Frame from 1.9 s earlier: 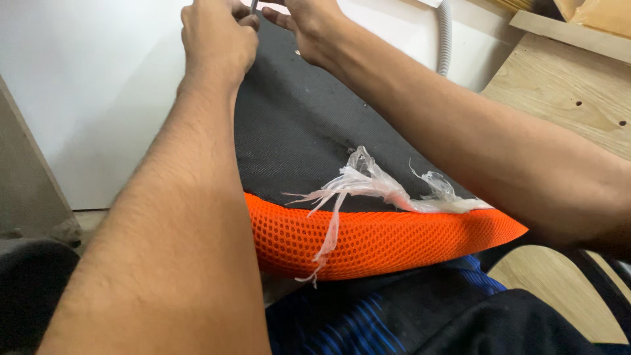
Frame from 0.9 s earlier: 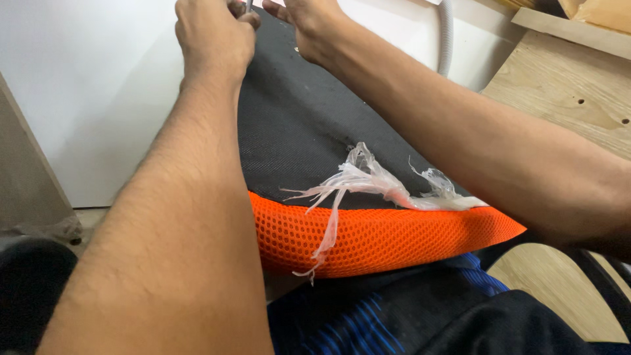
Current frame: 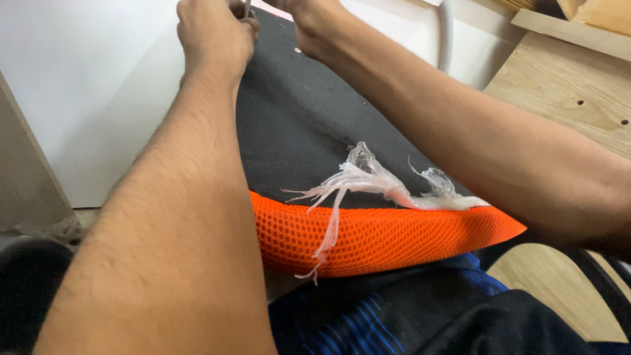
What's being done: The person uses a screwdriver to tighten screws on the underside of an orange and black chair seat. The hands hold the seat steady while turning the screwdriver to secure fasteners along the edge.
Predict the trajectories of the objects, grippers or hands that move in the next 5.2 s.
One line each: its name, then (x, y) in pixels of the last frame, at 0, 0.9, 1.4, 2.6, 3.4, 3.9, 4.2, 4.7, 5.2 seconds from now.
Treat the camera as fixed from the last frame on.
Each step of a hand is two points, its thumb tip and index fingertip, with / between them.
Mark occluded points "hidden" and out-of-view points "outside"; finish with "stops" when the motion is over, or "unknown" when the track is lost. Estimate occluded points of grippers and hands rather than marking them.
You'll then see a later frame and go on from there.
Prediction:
left hand: (251, 24)/(244, 16) (252, 19)/(239, 17) (253, 19)/(237, 12) (225, 18)/(233, 15) (235, 19)/(238, 16) (238, 19)/(248, 20) (237, 16)/(235, 15) (252, 17)/(236, 15) unknown

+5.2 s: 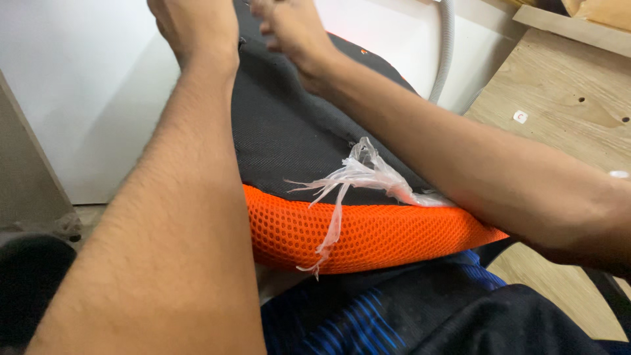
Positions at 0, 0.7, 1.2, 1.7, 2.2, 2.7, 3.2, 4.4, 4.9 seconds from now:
right hand: outside/(255, 12) (242, 37)/(242, 24) (246, 40)/(246, 28) (247, 38)/(239, 28) (245, 40)/(237, 30) (241, 39)/(232, 27) (242, 39)/(228, 27) (241, 40)/(224, 24) (243, 35)/(231, 28)

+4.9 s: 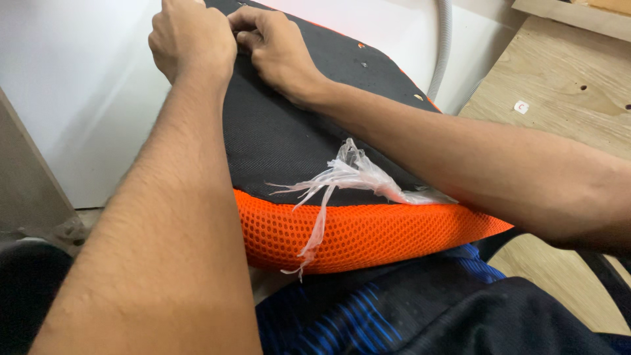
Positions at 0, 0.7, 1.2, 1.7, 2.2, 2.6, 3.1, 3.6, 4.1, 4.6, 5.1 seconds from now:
orange and black chair seat: (315, 139) (303, 139) (295, 131) (244, 137) (228, 145) (213, 140) (216, 138) (198, 127) stops
screwdriver with red and black handle: hidden (225, 4) (224, 6) outside outside outside (303, 0) (294, 3) stops
small dark screw: hidden (353, 67) (405, 85) (376, 64) (367, 56) (366, 52) (364, 39) (358, 42) (350, 42) (345, 43) (349, 48)
left hand: (199, 17)/(202, 23) (206, 21)/(207, 31) (184, 21)/(184, 9) outside/(86, 21) (126, 2)/(128, 7) (287, 15)/(294, 23) (294, 24)/(298, 30) (290, 27)/(293, 31) stops
right hand: (239, 34)/(226, 27) (358, 59)/(354, 71) (403, 90)/(400, 85) (378, 56)/(374, 64) (372, 49)/(365, 58) (369, 46)/(364, 54) (369, 29)/(363, 38) (360, 33)/(361, 35) (354, 44)/(352, 40) (347, 43)/(345, 38) (352, 46)/(353, 44)

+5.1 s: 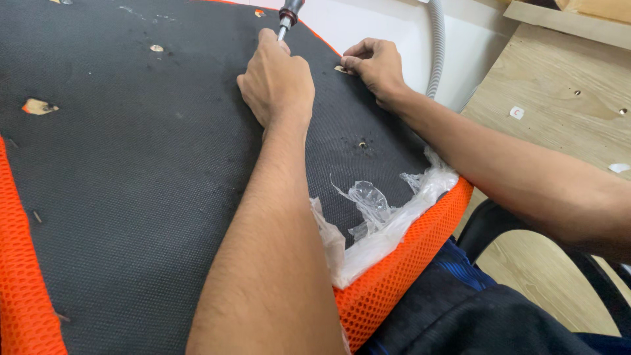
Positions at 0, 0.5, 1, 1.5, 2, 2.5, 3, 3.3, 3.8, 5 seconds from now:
right hand: (345, 61)/(346, 58) (332, 60)/(347, 60) (340, 55)/(344, 55) (333, 59)/(344, 50) (331, 57)/(340, 53) (338, 55)/(331, 53) (336, 60)/(341, 58) (330, 60)/(347, 65) (335, 55)/(339, 57) (334, 56)/(343, 58)

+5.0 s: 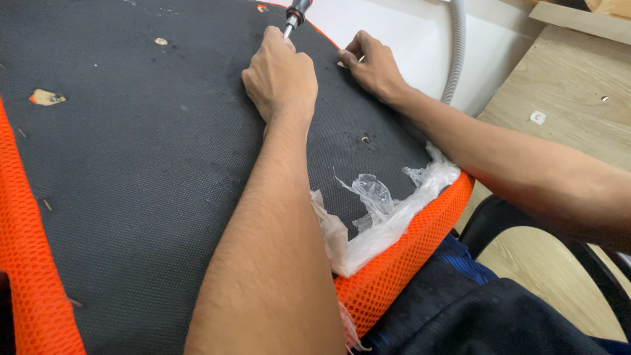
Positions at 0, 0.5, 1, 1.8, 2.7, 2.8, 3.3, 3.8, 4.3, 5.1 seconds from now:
screwdriver with red and black handle: (292, 22) (292, 22) (293, 23) (293, 23) (291, 23) (292, 25) (291, 24) (292, 25) (291, 25) (327, 24)
left hand: (286, 50)/(286, 50) (284, 50)/(285, 51) (285, 49)/(286, 51) (285, 49)/(286, 51) (285, 51)/(285, 51) (285, 52)/(286, 51) (286, 51)/(285, 51) (284, 52)/(285, 51) (283, 51)/(284, 53) (327, 54)/(318, 40)
right hand: (341, 54)/(351, 56) (339, 57)/(348, 50) (340, 55)/(346, 56) (341, 56)/(351, 58) (339, 54)/(341, 56) (340, 57)/(347, 61) (340, 58)/(342, 54) (340, 60)/(347, 61) (340, 57)/(342, 58) (328, 20)/(323, 24)

